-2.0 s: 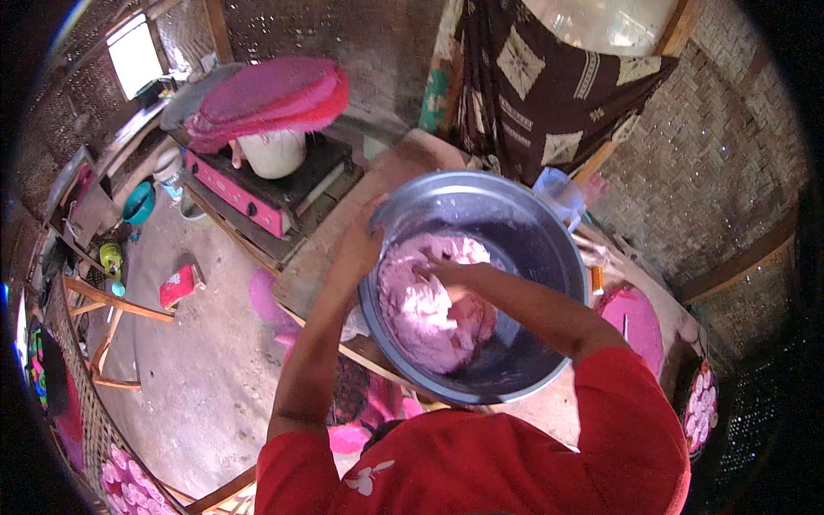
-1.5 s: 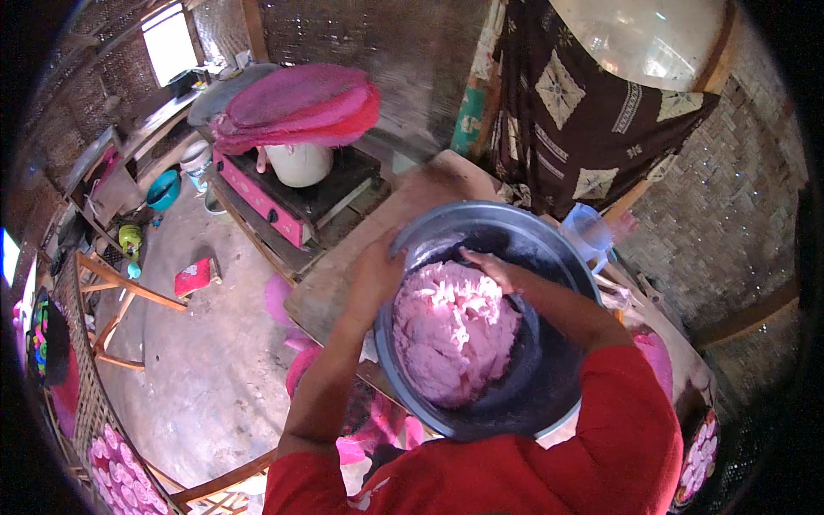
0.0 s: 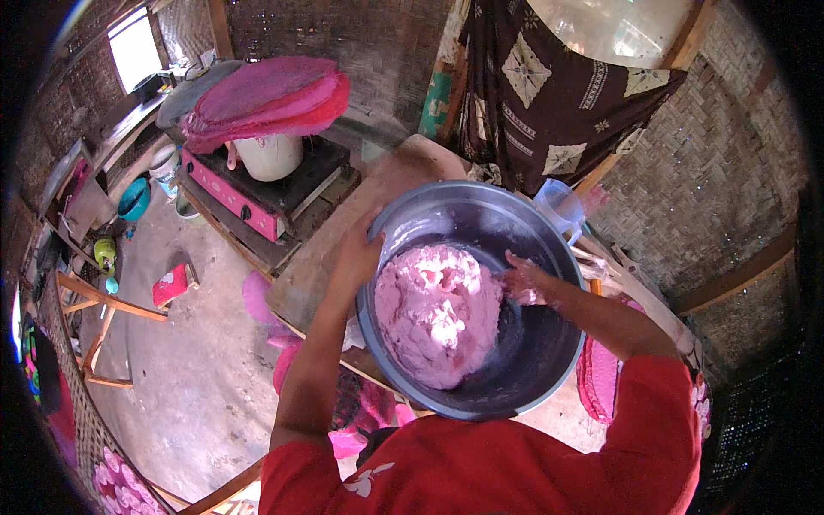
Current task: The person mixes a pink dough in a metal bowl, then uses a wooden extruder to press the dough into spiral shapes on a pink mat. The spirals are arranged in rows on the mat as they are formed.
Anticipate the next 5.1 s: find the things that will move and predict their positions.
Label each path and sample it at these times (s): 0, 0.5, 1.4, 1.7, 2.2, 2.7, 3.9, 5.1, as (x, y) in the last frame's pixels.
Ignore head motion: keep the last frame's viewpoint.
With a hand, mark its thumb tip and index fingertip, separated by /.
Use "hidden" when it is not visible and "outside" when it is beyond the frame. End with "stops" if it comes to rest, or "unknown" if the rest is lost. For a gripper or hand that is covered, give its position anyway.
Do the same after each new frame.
left hand: (383, 233)/(376, 209) (383, 234)/(378, 211) (392, 248)/(384, 224) (379, 258)/(373, 241) (371, 237)/(370, 230) (378, 243)/(377, 224) (377, 257)/(375, 229) (372, 252)/(369, 218)
right hand: (500, 255)/(498, 276) (439, 301)/(437, 283) (451, 314)/(426, 283) (448, 221)/(438, 235) (393, 297)/(386, 282) (453, 338)/(440, 314) (420, 320)/(413, 305) (468, 379)/(438, 325)

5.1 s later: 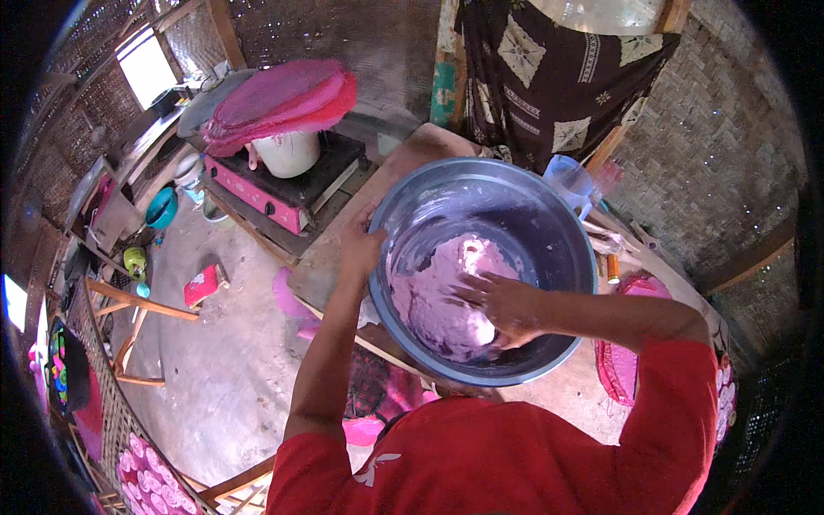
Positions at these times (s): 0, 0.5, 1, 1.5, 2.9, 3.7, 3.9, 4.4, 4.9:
large lump of pink dough: (451, 296) (451, 291) (450, 288) (446, 278) (442, 300) (444, 292) (446, 297) (451, 301) (443, 295)
left hand: (383, 233)/(380, 202) (386, 238)/(381, 206) (389, 238)/(382, 205) (385, 237)/(378, 208) (385, 235)/(379, 206) (382, 235)/(377, 203) (383, 236)/(377, 202) (383, 237)/(379, 219) (386, 233)/(382, 226)
right hand: (477, 352)/(446, 298) (423, 315)/(410, 277) (544, 253)/(518, 281) (445, 222)/(431, 221) (456, 339)/(448, 291) (436, 310)/(442, 310) (470, 249)/(471, 253) (483, 281)/(482, 290) (467, 304)/(453, 314)

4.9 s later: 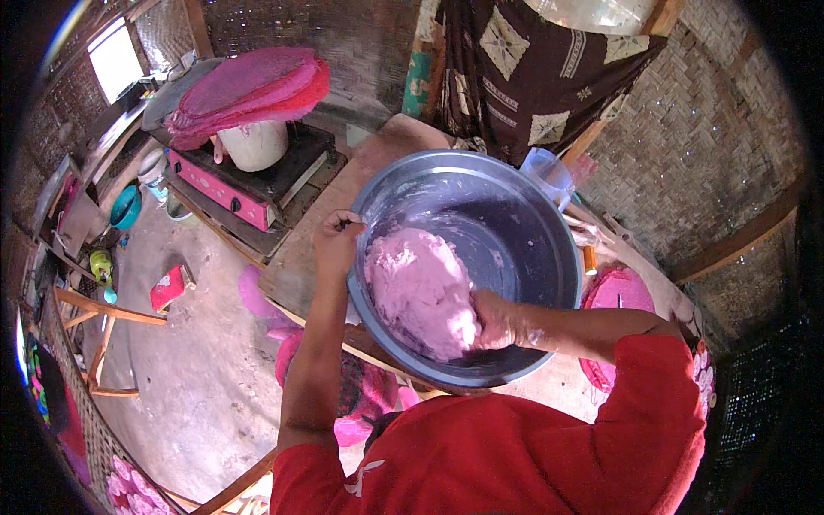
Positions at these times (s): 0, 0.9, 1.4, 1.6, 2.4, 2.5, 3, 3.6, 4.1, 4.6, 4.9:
large blue-grey mixing bowl: (465, 268) (457, 270) (456, 269) (458, 271) (454, 251) (455, 246) (454, 242) (454, 244) (441, 248) (436, 257) (437, 256)
large lump of pink dough: (422, 291) (421, 289) (421, 292) (423, 282) (432, 285) (440, 279) (425, 278) (429, 279) (457, 278) (482, 247) (482, 247)
translucent blue plastic jug: (547, 175) (547, 175) (547, 175) (547, 175) (547, 175) (547, 175) (547, 175) (547, 175) (547, 175) (551, 174) (527, 172)
left hand: (362, 227)/(358, 220) (356, 229)/(353, 226) (357, 226)/(352, 223) (357, 226)/(353, 223) (354, 246)/(346, 251) (358, 256)/(348, 259) (359, 254)/(345, 259) (362, 254)/(348, 264) (347, 261)/(341, 263) (347, 267)/(333, 277) (347, 271)/(330, 282)
right hand: (449, 300)/(433, 310) (388, 291)/(376, 269) (379, 262)/(374, 250) (391, 312)/(372, 280) (405, 285)/(392, 285) (391, 277)/(380, 267) (390, 233)/(391, 221) (435, 239)/(450, 238) (431, 273)/(443, 287) (525, 167)/(533, 176) (500, 184)/(505, 189)

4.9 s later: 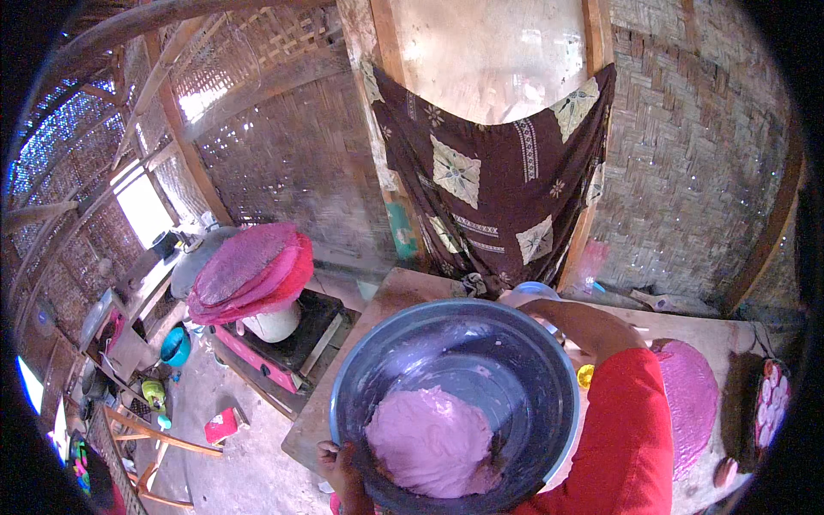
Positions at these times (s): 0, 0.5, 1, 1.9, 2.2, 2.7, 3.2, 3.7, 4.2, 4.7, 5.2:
translucent blue plastic jug: (528, 296) (524, 292) (456, 281) stops
brown patterned cloth: (491, 189) (491, 189) (491, 189) (486, 191) (494, 188) (515, 191) (504, 197) (514, 195) (516, 190) (509, 191) (517, 194)
left hand: (349, 444)/(335, 453) (348, 447)/(335, 454) (339, 448)/(339, 448) (346, 440)/(334, 436) (388, 382)/(375, 354) (562, 240)/(569, 238) (543, 248)/(537, 242) (564, 221)/(570, 228) (580, 233)/(578, 234) (572, 225)/(571, 223) (579, 233)/(585, 232)
right hand: (506, 315)/(514, 317) (493, 309)/(497, 309) (447, 302)/(447, 299) (540, 259)/(541, 254) (588, 201)/(586, 195) (586, 208)/(588, 201) (548, 242)/(549, 232) (556, 221)/(552, 217) (558, 225)/(551, 221) (590, 220)/(606, 207) (573, 230)/(580, 204)

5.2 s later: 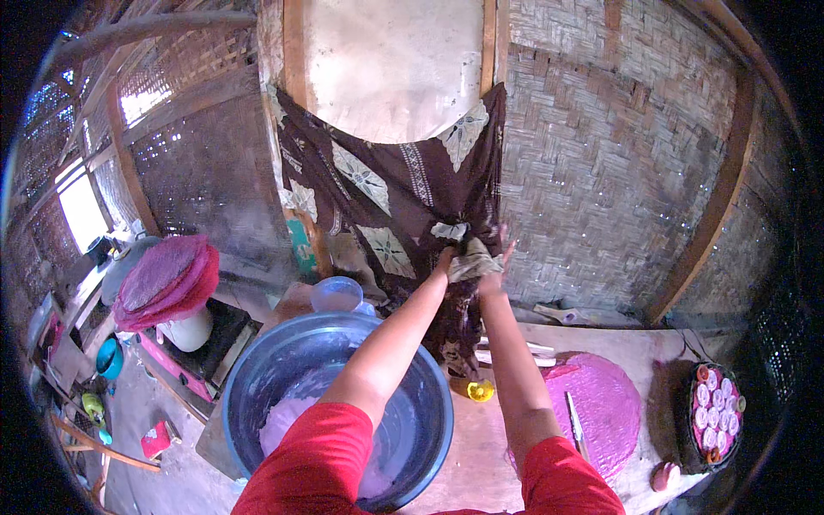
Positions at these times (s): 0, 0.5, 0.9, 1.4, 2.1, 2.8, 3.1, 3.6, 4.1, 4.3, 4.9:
brown patterned cloth: (402, 214) (393, 207) (391, 209) stops
wooden dough extruder: (525, 355) (525, 355) (525, 355) (525, 355) (525, 355) (505, 351) (557, 378) outside outside outside outside
stack of round pink mats: (586, 415) (586, 415) (586, 415) (586, 415) (586, 415) (586, 415) (586, 415) (586, 415) (586, 437) (583, 432) (568, 436)
left hand: (470, 250)/(477, 249) (460, 226)/(463, 230) (429, 204)/(429, 215) (389, 280)/(376, 259) (325, 348)/(339, 322) (319, 498)/(322, 482) (326, 492)/(328, 479) (405, 514)/(446, 482) outside outside/(515, 505) (488, 510)/(497, 492)
right hand: (463, 248)/(470, 222) (462, 248)/(466, 221) (464, 248)/(465, 241) (473, 274)/(488, 259) (595, 434)/(599, 430) (527, 359)/(529, 330) (575, 396)/(597, 367) outside (569, 461)/(582, 452) (605, 435)/(617, 432) (595, 438)/(612, 434)

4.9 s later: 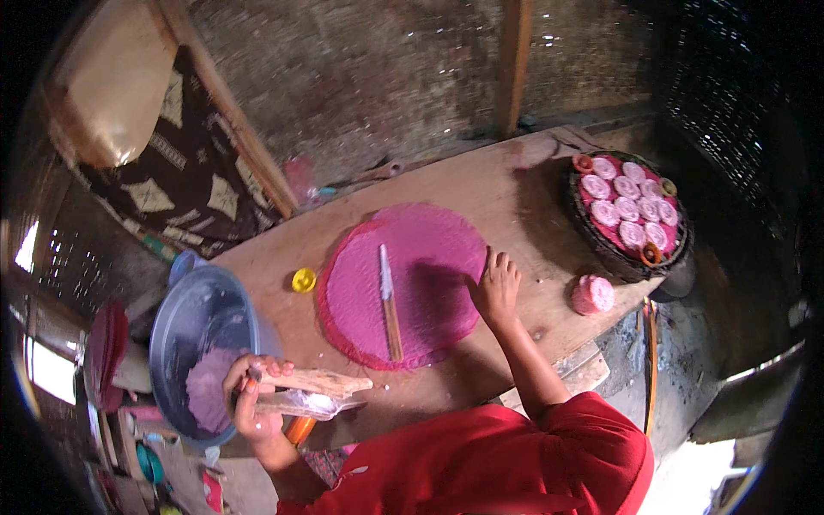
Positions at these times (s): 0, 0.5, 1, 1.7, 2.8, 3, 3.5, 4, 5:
wooden dough extruder: (313, 393) (321, 402) (332, 326) (333, 323) (342, 309) (279, 340) (356, 293) (335, 307) (408, 389)
wooden-handled knife: (389, 303) (423, 270) (515, 240) stops
left hand: (246, 384)/(259, 366) (239, 393)/(282, 379) (221, 279)/(258, 277) (288, 285)/(308, 277) (310, 241)/(345, 236) (364, 275)/(394, 279) (368, 288)/(389, 291) (366, 336)/(379, 330) (421, 396)/(422, 367)
right hand: (458, 275)/(483, 264) (440, 290)/(442, 288) (448, 282)/(422, 317) (407, 280)/(440, 320) (450, 267)/(480, 306) (465, 259)/(483, 299) (441, 268)/(453, 302) (471, 267)/(475, 304) (457, 368)/(449, 379)

